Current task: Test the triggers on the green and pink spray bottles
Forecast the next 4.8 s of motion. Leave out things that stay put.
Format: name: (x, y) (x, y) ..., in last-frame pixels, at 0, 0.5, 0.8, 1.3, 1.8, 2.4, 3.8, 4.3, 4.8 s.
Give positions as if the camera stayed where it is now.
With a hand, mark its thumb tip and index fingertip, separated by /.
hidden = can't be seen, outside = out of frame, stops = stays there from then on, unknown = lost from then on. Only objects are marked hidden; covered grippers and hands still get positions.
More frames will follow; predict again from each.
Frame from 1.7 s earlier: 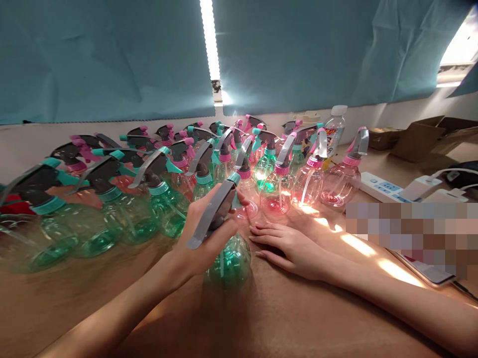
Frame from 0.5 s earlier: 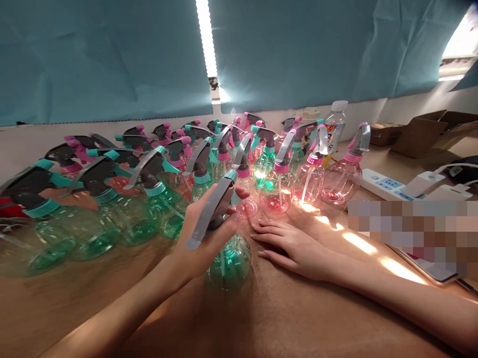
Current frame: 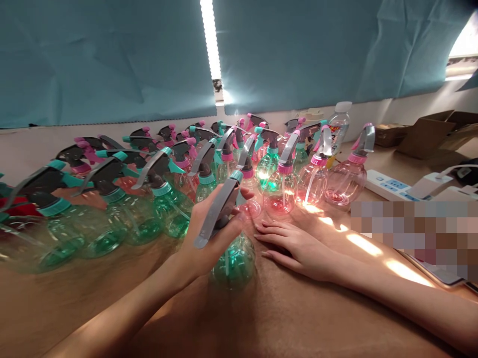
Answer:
green spray bottle: (232, 242) (233, 241) (236, 239) (241, 236) (241, 242) (240, 241) (240, 242) (238, 244) hidden
left hand: (241, 214)/(248, 200) (244, 212)/(251, 194) (247, 210)/(255, 188) (253, 212)/(257, 192) (249, 215)/(255, 216) (253, 215)/(260, 186) (254, 218)/(260, 189) (250, 223)/(263, 212) unknown

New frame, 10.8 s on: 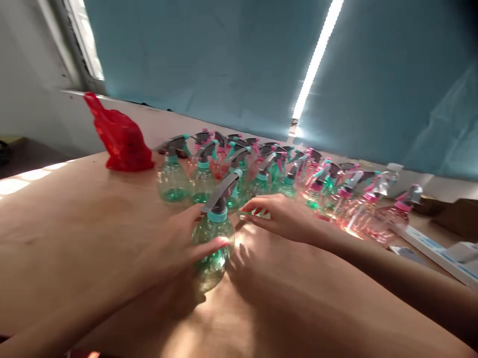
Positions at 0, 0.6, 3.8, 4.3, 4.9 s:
green spray bottle: (231, 213) (115, 191) (235, 171) stops
green spray bottle: (173, 174) (173, 174) (313, 224) (303, 220) (304, 219)
right hand: (247, 217)/(244, 215) (158, 157)/(159, 141) unknown

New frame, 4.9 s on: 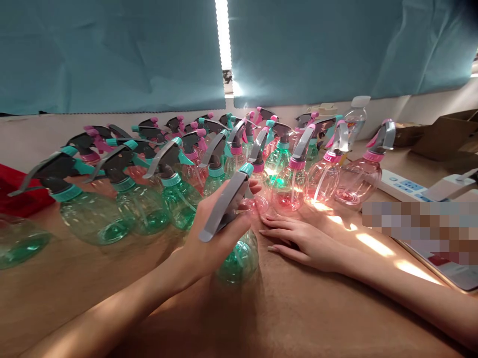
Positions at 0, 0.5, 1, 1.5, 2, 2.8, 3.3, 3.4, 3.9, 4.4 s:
left hand: (250, 215)/(262, 186) (245, 218)/(254, 214) (248, 208)/(253, 194) (248, 216)/(255, 191) (248, 215)/(258, 190) (250, 210)/(257, 190) (242, 216)/(247, 216) (243, 218)/(250, 216) (247, 212)/(253, 191) (248, 211)/(255, 190)

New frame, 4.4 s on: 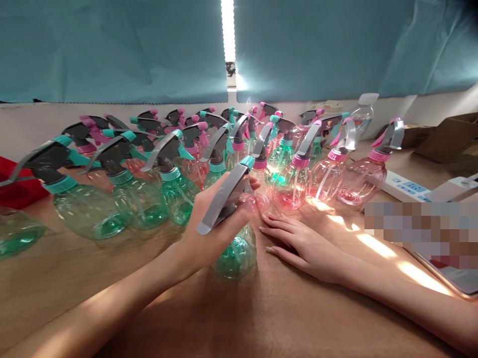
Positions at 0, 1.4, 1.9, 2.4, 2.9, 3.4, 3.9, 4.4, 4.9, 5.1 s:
left hand: (250, 208)/(257, 187) (251, 206)/(257, 187) (245, 209)/(254, 200) (245, 210)/(252, 207) (250, 207)/(258, 178) (248, 208)/(266, 176) (252, 207)/(268, 177) (253, 205)/(262, 177) stops

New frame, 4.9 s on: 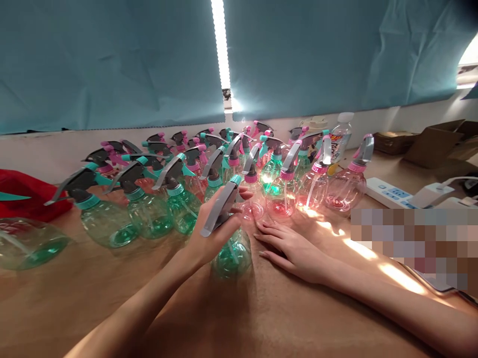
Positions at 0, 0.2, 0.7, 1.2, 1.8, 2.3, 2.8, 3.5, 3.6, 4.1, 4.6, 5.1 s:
green spray bottle: (230, 238) (230, 238) (231, 237) (229, 240) (230, 236) (230, 236) (231, 238) (231, 238) (230, 240) (229, 244) (199, 260) (29, 325)
left hand: (243, 218)/(251, 195) (242, 217)/(250, 192) (242, 218)/(250, 194) (238, 219)/(243, 214) (239, 214)/(246, 196) (241, 213)/(246, 195) (242, 214)/(249, 189) (242, 216)/(248, 196) (241, 218)/(250, 200) (239, 220)/(246, 217) (213, 235)/(222, 215) (43, 277)/(56, 244)
right hand: (263, 255)/(253, 238) (263, 255)/(253, 238) (263, 255)/(253, 236) (263, 255)/(254, 237) (264, 255)/(254, 237) (264, 255)/(253, 236) (264, 254)/(253, 238) (264, 254)/(252, 238) (264, 254)/(253, 238) (264, 255)/(253, 239) (250, 271)/(242, 253) outside/(58, 280)

